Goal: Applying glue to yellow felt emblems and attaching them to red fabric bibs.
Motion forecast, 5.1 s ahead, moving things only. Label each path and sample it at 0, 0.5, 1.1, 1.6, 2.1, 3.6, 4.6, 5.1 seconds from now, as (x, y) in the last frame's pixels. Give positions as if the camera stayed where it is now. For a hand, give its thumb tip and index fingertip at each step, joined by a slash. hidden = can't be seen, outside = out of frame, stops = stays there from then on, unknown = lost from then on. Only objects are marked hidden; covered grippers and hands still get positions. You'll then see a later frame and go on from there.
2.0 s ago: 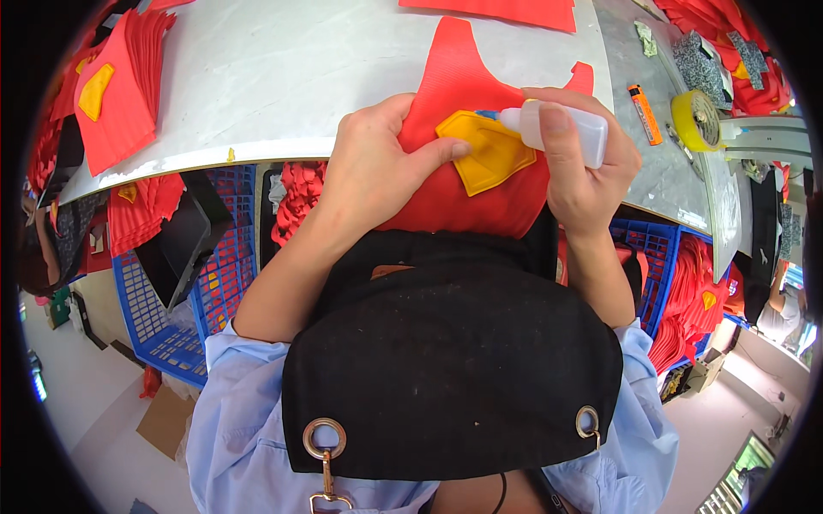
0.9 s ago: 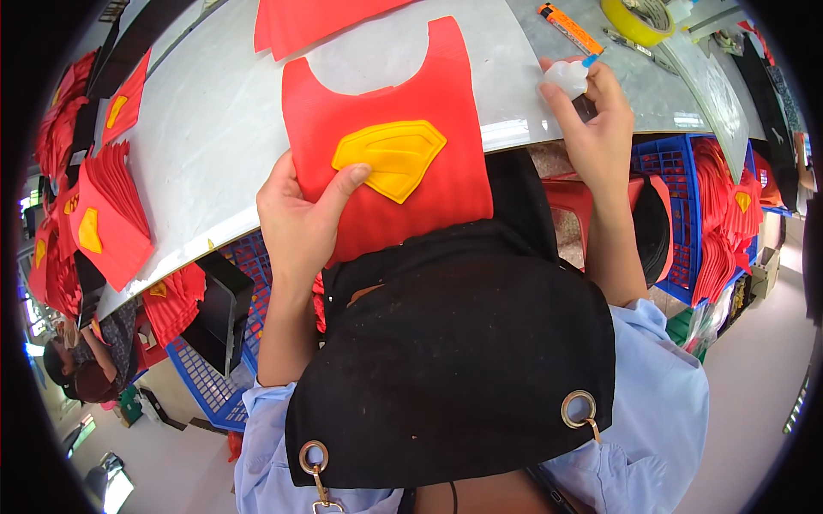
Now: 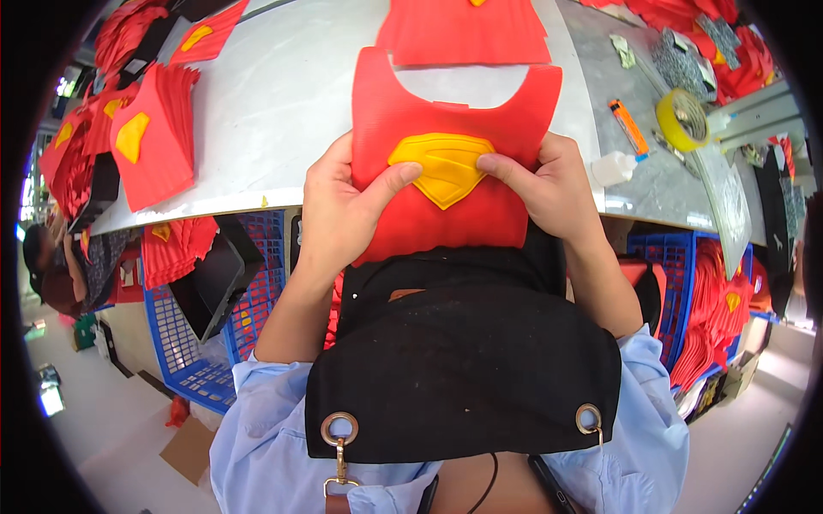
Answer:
red bib with yellow emblem: (445, 167) (409, 164) (266, 95) (272, 94) (280, 94) stops
left hand: (411, 161)/(400, 130) (380, 160)/(369, 134) (248, 76)/(237, 65) (259, 77)/(237, 70) (265, 86)/(280, 65) (266, 86)/(286, 67) (260, 85)/(280, 69) (257, 86)/(275, 67)
right hand: (483, 161)/(481, 146) (450, 153)/(447, 143) (452, 135)/(465, 69) (457, 147)/(459, 94) (456, 153)/(453, 105) (454, 158)/(445, 136) (452, 160)/(445, 142) (451, 162)/(444, 143)

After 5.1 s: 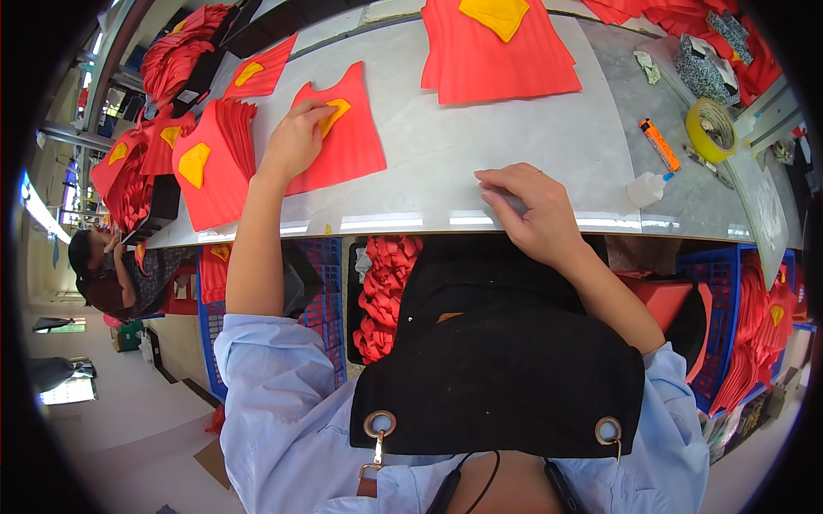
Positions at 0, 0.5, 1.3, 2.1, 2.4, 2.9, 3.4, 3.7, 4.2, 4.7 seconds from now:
red bib with yellow emblem: (338, 132) (338, 132) (423, 205) (424, 198) (422, 205) (441, 209) (428, 219) (445, 214) stops
left hand: (313, 124)/(329, 107) (309, 115)/(281, 104) (353, 189)/(367, 157) (376, 212)/(371, 161) (394, 230)/(373, 172) (419, 235)/(388, 167) (423, 239)/(410, 188) (418, 238)/(411, 202) (415, 224)/(411, 199) (405, 222)/(405, 197)
right hand: (495, 194)/(487, 177) (494, 194)/(487, 177) (495, 179)/(468, 165) (492, 202)/(470, 183) (481, 212)/(471, 188) (501, 196)/(484, 174) unknown

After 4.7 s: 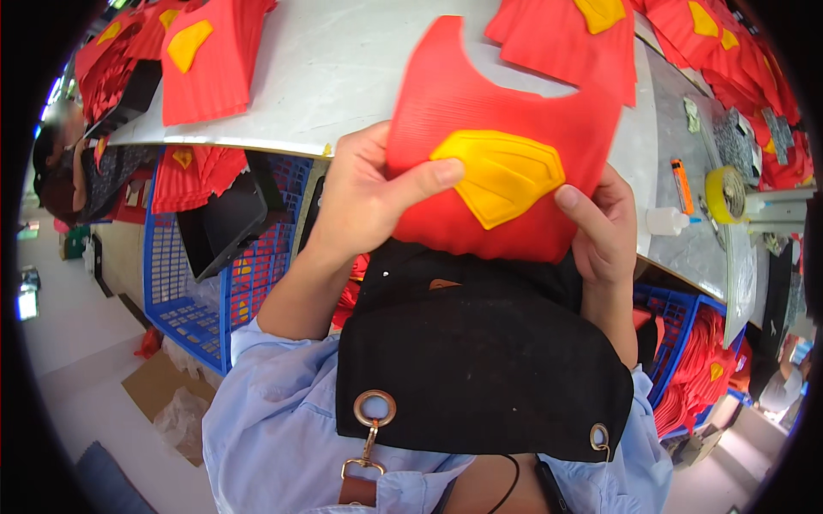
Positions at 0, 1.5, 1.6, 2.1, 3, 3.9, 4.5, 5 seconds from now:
red bib with yellow emblem: (499, 167) (479, 165) (479, 165) (487, 172) (477, 172) (479, 154) (394, 23) (399, 43)
left hand: (454, 166)/(458, 138) (475, 173)/(443, 94) (474, 170)/(443, 93) (449, 144)/(421, 84) (463, 195)/(431, 82) (451, 122)/(435, 69) (353, 1)/outside outside
right hand: (563, 186)/(554, 150) (539, 178)/(533, 150) (537, 177)/(532, 151) (539, 178)/(521, 154) (530, 179)/(527, 145) (521, 157)/(519, 125) (534, 154)/(529, 129) (533, 157)/(526, 135)

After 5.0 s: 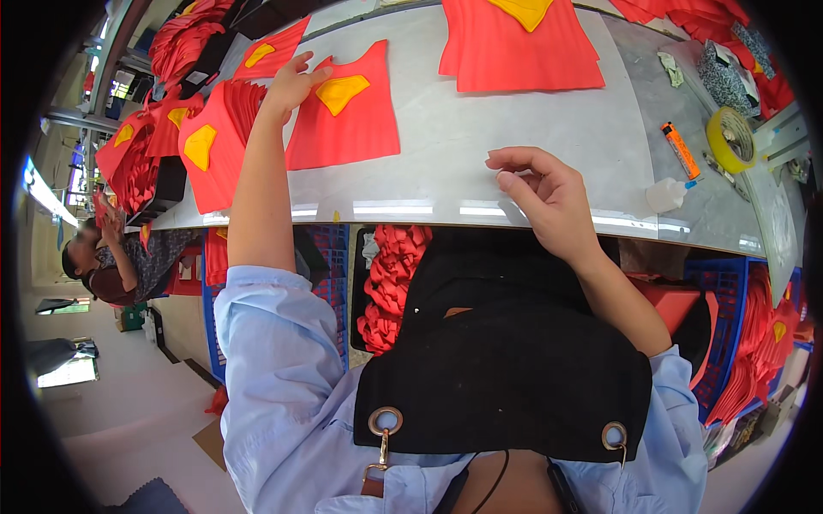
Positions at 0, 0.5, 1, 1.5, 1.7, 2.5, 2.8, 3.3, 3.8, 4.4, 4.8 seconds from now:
red bib with yellow emblem: (525, 33) (525, 33) (534, 22) (599, 10) (519, 163) (518, 228) (495, 275) (488, 273) (498, 252) (507, 240) (516, 239)
left hand: (332, 70)/(310, 56) (379, 68)/(373, 49) outside outside (437, 103)/(457, 84) (512, 230)/(496, 179) (530, 227)/(514, 257) (513, 234)/(488, 243) (474, 267)/(482, 237) (481, 237)/(478, 213) (483, 249)/(489, 223)
right hand: (505, 178)/(495, 159) (505, 179)/(494, 161) (506, 182)/(496, 165) (526, 174)/(514, 156) (586, 150)/(559, 134) (524, 269)/(521, 242) (527, 287)/(523, 268) (517, 277)/(508, 262) (534, 242)/(521, 228) (539, 231)/(532, 223) (554, 224)/(544, 216)

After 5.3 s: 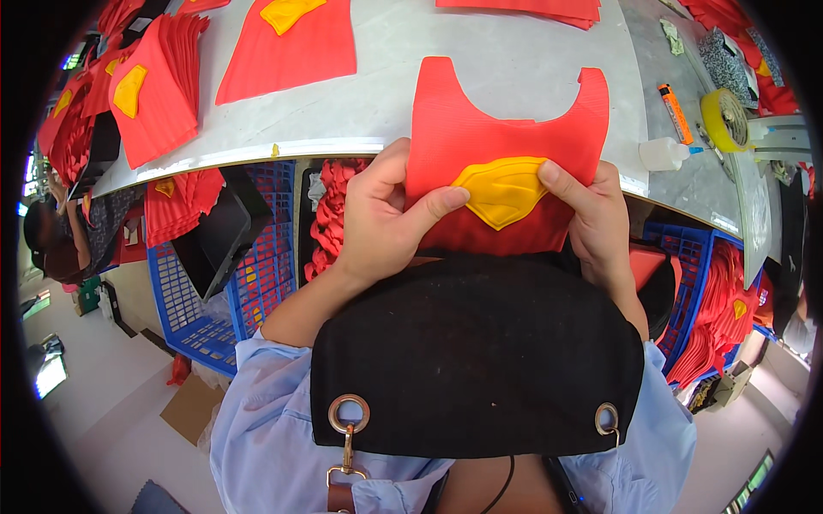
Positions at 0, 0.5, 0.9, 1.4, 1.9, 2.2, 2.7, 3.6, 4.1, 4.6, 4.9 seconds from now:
white glue bottle with blue tip: (665, 154) (665, 154) (665, 154) (665, 154) (665, 154) (665, 154) (621, 143) (590, 116) (621, 166) (656, 138) (646, 133)
red bib with yellow emblem: (502, 182) (497, 185) (488, 175) (483, 180) (496, 143) (496, 140) (504, 144) (502, 144) (498, 143) stops
left hand: (462, 196)/(459, 152) (458, 185)/(463, 139) (453, 168)/(445, 127) (446, 167)/(441, 126) (486, 126)/(468, 86) (484, 123)/(464, 87) (491, 129)/(466, 89) (488, 131)/(465, 92) (484, 128)/(464, 93) (484, 132)/(464, 93) (479, 134)/(458, 93)
right hand: (544, 169)/(530, 156) (542, 170)/(524, 155) (543, 178)/(541, 148) (541, 189)/(533, 153) (564, 158)/(573, 133) (674, 169)/(708, 162) (609, 148)/(609, 105) (569, 92)/(568, 89) (616, 148)/(612, 131) (648, 144)/(657, 123) (653, 156)/(696, 145)

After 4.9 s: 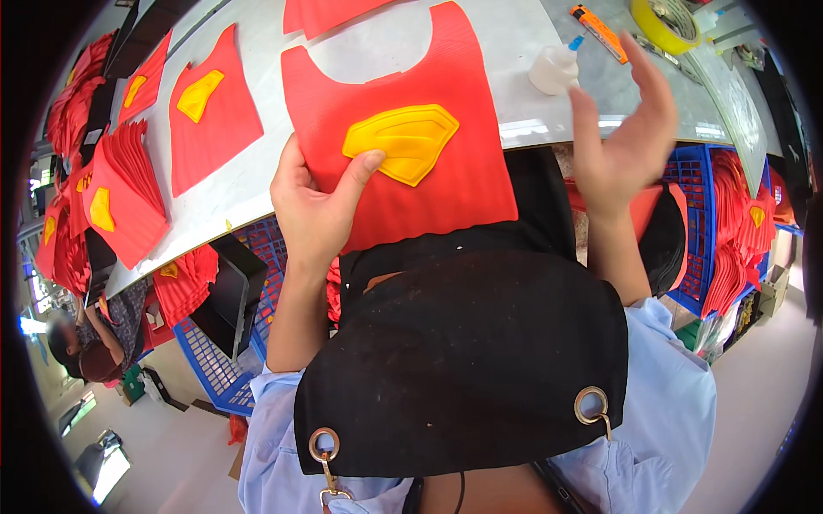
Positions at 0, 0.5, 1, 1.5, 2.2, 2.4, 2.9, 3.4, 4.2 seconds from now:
red bib with yellow emblem: (404, 146) (396, 157) (238, 169) (123, 135) (162, 125) (162, 126) (143, 138) stops
red bib with yellow emblem: (334, 10) (334, 10) (334, 10) (334, 10) (334, 10) (334, 10) (334, 10) (334, 10) outside
left hand: (374, 151)/(343, 119) (357, 161)/(323, 114) (259, 133)/(240, 96) (170, 91)/(171, 80) (192, 93)/(170, 95) (192, 94)/(170, 94) (188, 93)/(163, 86) outside unknown
right hand: (576, 92)/(622, 58) (428, 136)/(424, 93) (392, 120)/(393, 58) (410, 109)/(403, 57) (406, 125)/(396, 70) (407, 129)/(396, 75) (407, 131)/(393, 78) (537, 90)/(615, 52) (588, 55)/(653, 25)

